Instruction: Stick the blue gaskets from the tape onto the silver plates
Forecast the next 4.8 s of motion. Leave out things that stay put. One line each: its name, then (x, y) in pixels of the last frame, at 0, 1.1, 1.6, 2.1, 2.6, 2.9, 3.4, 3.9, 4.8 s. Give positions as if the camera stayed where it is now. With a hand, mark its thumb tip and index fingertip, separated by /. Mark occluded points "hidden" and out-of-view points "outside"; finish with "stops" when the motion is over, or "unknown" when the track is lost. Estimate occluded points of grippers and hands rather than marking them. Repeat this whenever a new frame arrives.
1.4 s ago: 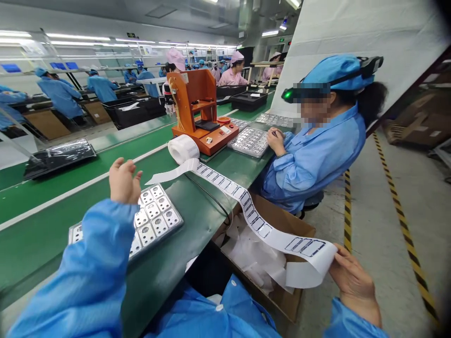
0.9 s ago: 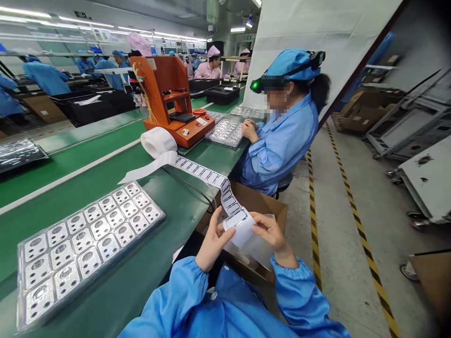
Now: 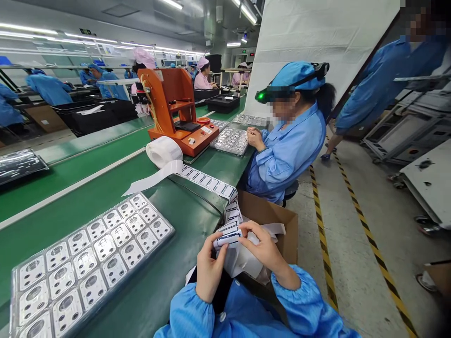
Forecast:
white backing tape strip with blue gaskets: (230, 233) (236, 243) (231, 248) (226, 256) hidden hidden hidden hidden hidden
blue gasket: hidden hidden hidden (224, 233) (197, 241) (186, 247) (182, 249) (176, 254) (168, 267)
silver plate: (37, 328) (37, 328) (37, 328) (37, 328) (37, 328) (37, 328) (37, 328) (37, 328) (141, 302)
left hand: (225, 244)/(222, 235) (232, 250)/(230, 243) (242, 279)/(225, 244) (222, 324)/(217, 289) (91, 324)/(93, 310) outside/(48, 325) outside/(52, 325) outside/(48, 325) (141, 300)/(152, 291)
right hand: (238, 238)/(236, 229) (245, 245)/(250, 248) (257, 263)/(259, 267) (228, 239)/(228, 236) (199, 253)/(202, 243) (188, 259)/(193, 248) (183, 261)/(189, 250) (178, 260)/(182, 258) (171, 277)/(176, 272)

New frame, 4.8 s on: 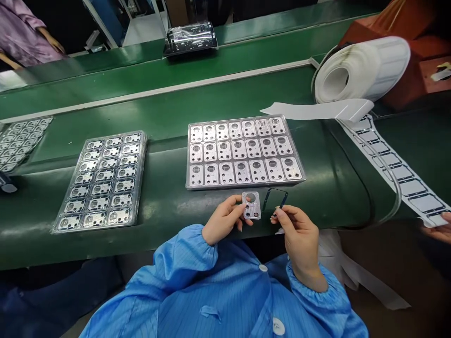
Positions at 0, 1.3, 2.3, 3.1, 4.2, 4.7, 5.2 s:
blue gasket: (275, 200) (258, 208) (256, 208) stops
right hand: (276, 211)/(276, 210) (263, 217)/(262, 217) (264, 218)/(261, 217) (263, 218)/(262, 218) (261, 217)/(260, 214) (262, 218)/(260, 214) (266, 221)/(260, 213)

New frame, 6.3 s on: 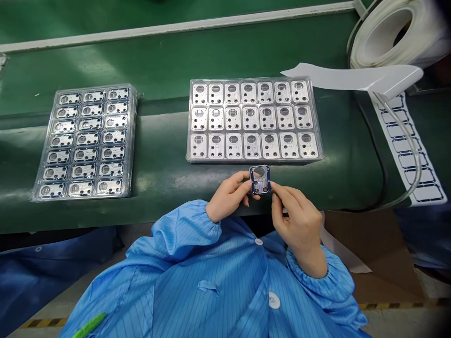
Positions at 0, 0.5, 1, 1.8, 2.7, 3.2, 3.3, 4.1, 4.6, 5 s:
blue gasket: (260, 180) (260, 180) (262, 182) (263, 186) (264, 191) (265, 197) (265, 197) (264, 194) (260, 198) (257, 199)
silver plate: (260, 179) (260, 180) (262, 182) (263, 186) (264, 191) (265, 197) (265, 197) (264, 194) (260, 198) (257, 199)
left hand: (257, 181)/(261, 178) (258, 181)/(261, 178) (261, 183)/(265, 180) (264, 188)/(270, 184) (272, 200)/(271, 189) (271, 205)/(273, 191) (271, 205)/(273, 192) (272, 200)/(273, 181) (265, 188)/(266, 189) (262, 188)/(263, 195)
right hand: (277, 197)/(269, 183) (280, 193)/(275, 182) (267, 191)/(269, 193) (268, 194)/(267, 198) (271, 192)/(270, 198) (278, 188)/(275, 195) (278, 188)/(277, 198) (279, 184)/(274, 200) (270, 189)/(271, 204) (268, 192)/(269, 205)

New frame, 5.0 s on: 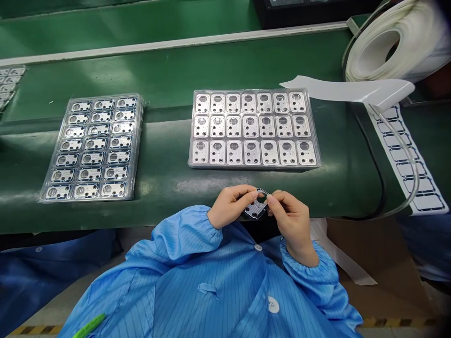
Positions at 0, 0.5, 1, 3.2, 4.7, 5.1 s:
blue gasket: (256, 205) (251, 214) (200, 151) (200, 147) stops
silver plate: (256, 205) (251, 214) (200, 151) (200, 147) stops
left hand: (261, 194)/(263, 201) (266, 196)/(256, 202) (202, 141)/(203, 137) (296, 241)/(292, 239) (332, 252)/(330, 242) (328, 249)/(330, 244)
right hand: (267, 197)/(269, 210) (261, 203)/(264, 216) (282, 210)/(273, 210) unknown

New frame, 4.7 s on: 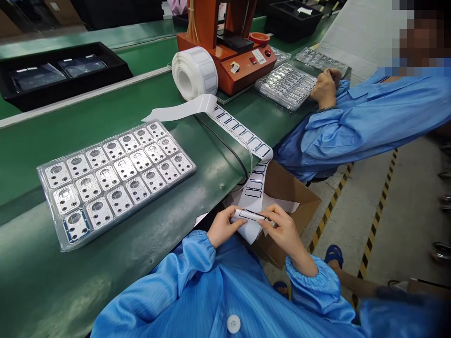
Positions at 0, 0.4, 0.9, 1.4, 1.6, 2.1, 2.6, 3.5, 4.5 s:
white backing tape strip with blue gaskets: (250, 208) (248, 210) (245, 222) (236, 214) (236, 214) hidden hidden hidden hidden
blue gasket: (252, 215) (252, 216) (256, 227) (253, 216) (226, 224) (188, 232) (189, 223) (180, 216) (175, 227)
silver plate: (99, 211) (99, 211) (99, 211) (99, 211) (99, 211) (99, 211) (99, 211) (170, 224) (171, 221)
left hand: (247, 222)/(245, 214) (246, 221)/(247, 216) (242, 226)/(240, 209) (227, 264)/(226, 244) (177, 277)/(184, 250) (109, 225)/(97, 204) (112, 226)/(100, 204) (163, 225)/(172, 223) (166, 225)/(172, 217)
right hand: (260, 218)/(257, 215) (266, 220)/(263, 214) (263, 227)/(259, 228) (263, 215)/(260, 217) (230, 218)/(226, 223) (200, 229)/(196, 232) (196, 225)/(194, 223) (183, 222)/(188, 217) (182, 231)/(182, 230)

